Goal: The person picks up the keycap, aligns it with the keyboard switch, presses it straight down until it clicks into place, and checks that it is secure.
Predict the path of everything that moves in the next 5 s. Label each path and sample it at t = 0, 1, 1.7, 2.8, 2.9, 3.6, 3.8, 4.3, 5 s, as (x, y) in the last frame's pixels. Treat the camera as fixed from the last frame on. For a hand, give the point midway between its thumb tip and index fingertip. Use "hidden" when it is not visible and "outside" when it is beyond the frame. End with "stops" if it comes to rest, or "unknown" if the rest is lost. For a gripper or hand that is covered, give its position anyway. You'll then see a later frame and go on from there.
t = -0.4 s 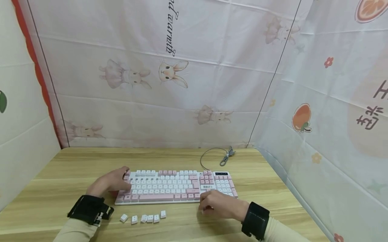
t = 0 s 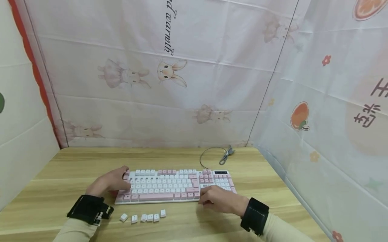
pink keycap: (202, 206) (201, 202) (203, 191) (203, 181) (203, 180) (203, 171) (202, 171) stops
right hand: (197, 207) (198, 204) (199, 192) (199, 180) (199, 179) (200, 172) (199, 172) (198, 171) (196, 171)

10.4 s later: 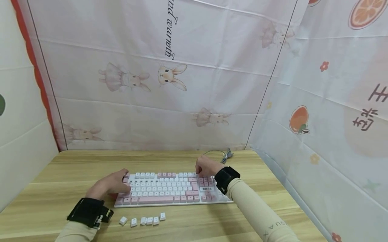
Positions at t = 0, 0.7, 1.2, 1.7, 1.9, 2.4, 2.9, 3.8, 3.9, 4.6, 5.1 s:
left hand: (127, 180) (127, 180) (127, 180) (127, 180) (127, 180) (127, 179) (127, 179) (134, 172) (138, 173) (161, 200) (165, 210)
right hand: (195, 175) (203, 168) (215, 173) (219, 178) stops

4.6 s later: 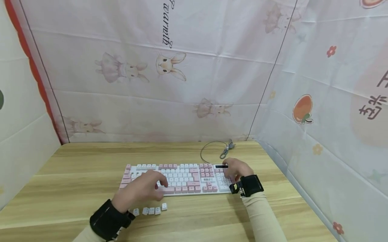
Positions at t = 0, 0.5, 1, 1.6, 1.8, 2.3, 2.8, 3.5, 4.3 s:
white keycap: (164, 206) (164, 206) (165, 206) (166, 206) (166, 206) (166, 207) (165, 201) (161, 188) (158, 180)
left hand: (162, 192) (166, 202) (166, 205) (164, 208) (164, 208) (164, 208) (163, 202) (159, 190) (157, 182)

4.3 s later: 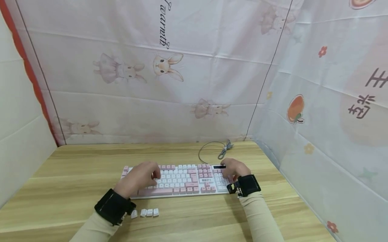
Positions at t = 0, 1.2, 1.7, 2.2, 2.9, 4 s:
white keycap: (156, 180) (158, 172) stops
left hand: (155, 182) (156, 174) (156, 171) stops

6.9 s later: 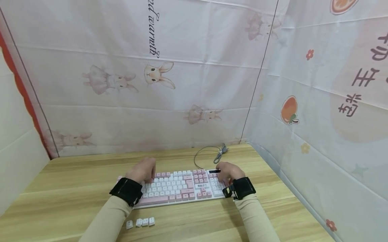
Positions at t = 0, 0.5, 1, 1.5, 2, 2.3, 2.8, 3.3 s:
left hand: (148, 179) (148, 180) (152, 190) (153, 198) (153, 202) (154, 206) (153, 217) (151, 221)

